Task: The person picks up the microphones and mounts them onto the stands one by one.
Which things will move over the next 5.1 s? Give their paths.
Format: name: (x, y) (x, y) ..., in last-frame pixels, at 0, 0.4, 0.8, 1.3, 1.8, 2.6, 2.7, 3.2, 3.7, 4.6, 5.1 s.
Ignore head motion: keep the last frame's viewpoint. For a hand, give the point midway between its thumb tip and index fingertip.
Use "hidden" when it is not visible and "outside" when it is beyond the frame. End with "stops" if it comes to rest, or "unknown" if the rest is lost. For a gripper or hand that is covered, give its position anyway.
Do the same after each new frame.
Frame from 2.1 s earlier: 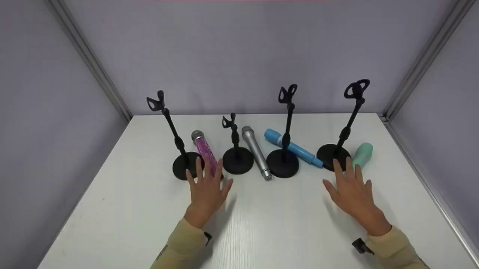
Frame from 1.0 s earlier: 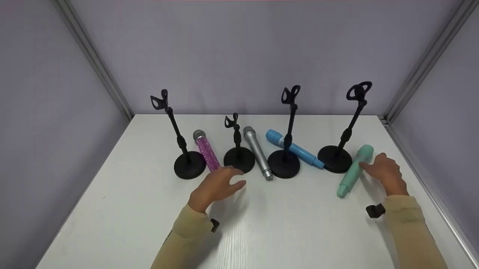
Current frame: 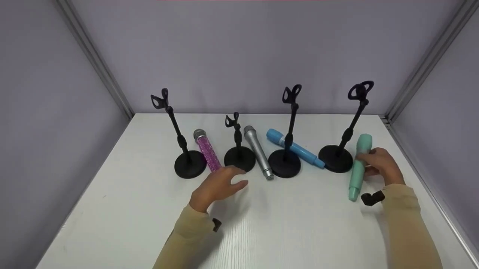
mint green microphone: (359, 166) (369, 152) (377, 145) (382, 144) (388, 145) (393, 144) (394, 143) (396, 143) (396, 142) (404, 140) (405, 139)
black microphone stand: (347, 134) (347, 134) (347, 134) (347, 134) (347, 134) (347, 134) (347, 134) (347, 135) (348, 135) (358, 147) (356, 156)
left hand: (246, 179) (245, 179) (245, 179) (247, 178) (266, 175) (327, 157) (331, 153) (335, 151) (337, 156) (349, 165) (346, 176)
right hand: (362, 155) (371, 137) (380, 132) (384, 135) (389, 138) (391, 138) (394, 138) (395, 137) (395, 137) (403, 134) (405, 132)

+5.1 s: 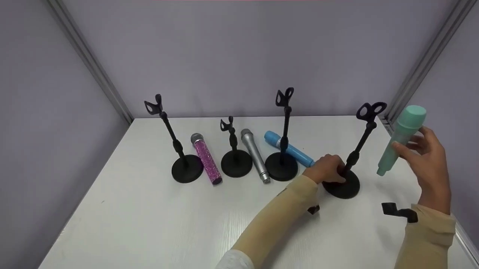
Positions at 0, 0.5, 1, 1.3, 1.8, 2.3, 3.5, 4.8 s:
mint green microphone: (399, 140) (397, 141) (393, 140) (392, 140) (389, 140) (386, 140) (379, 132) (348, 92)
black microphone stand: (353, 158) (347, 162) (337, 167) (334, 169) (331, 170) stops
blue microphone: (290, 149) (292, 149) (297, 146) stops
left hand: (344, 178) (337, 182) (329, 186) (327, 188) (323, 190) stops
right hand: (401, 134) (399, 134) (396, 134) (394, 134) (390, 134) (386, 134) (379, 127) (345, 90)

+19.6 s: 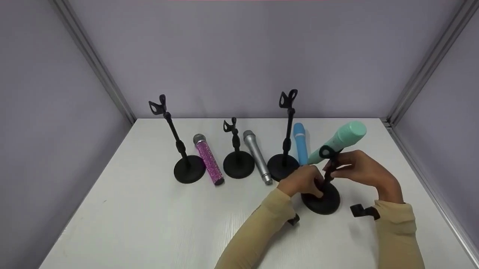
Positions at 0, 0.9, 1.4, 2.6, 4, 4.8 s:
black microphone stand: (328, 178) (328, 178) (328, 178) (328, 177) (339, 179) (361, 168)
left hand: (321, 192) (321, 193) (321, 192) (320, 189) (321, 195) (341, 187)
right hand: (329, 173) (328, 173) (329, 173) (329, 177) (332, 198) (351, 189)

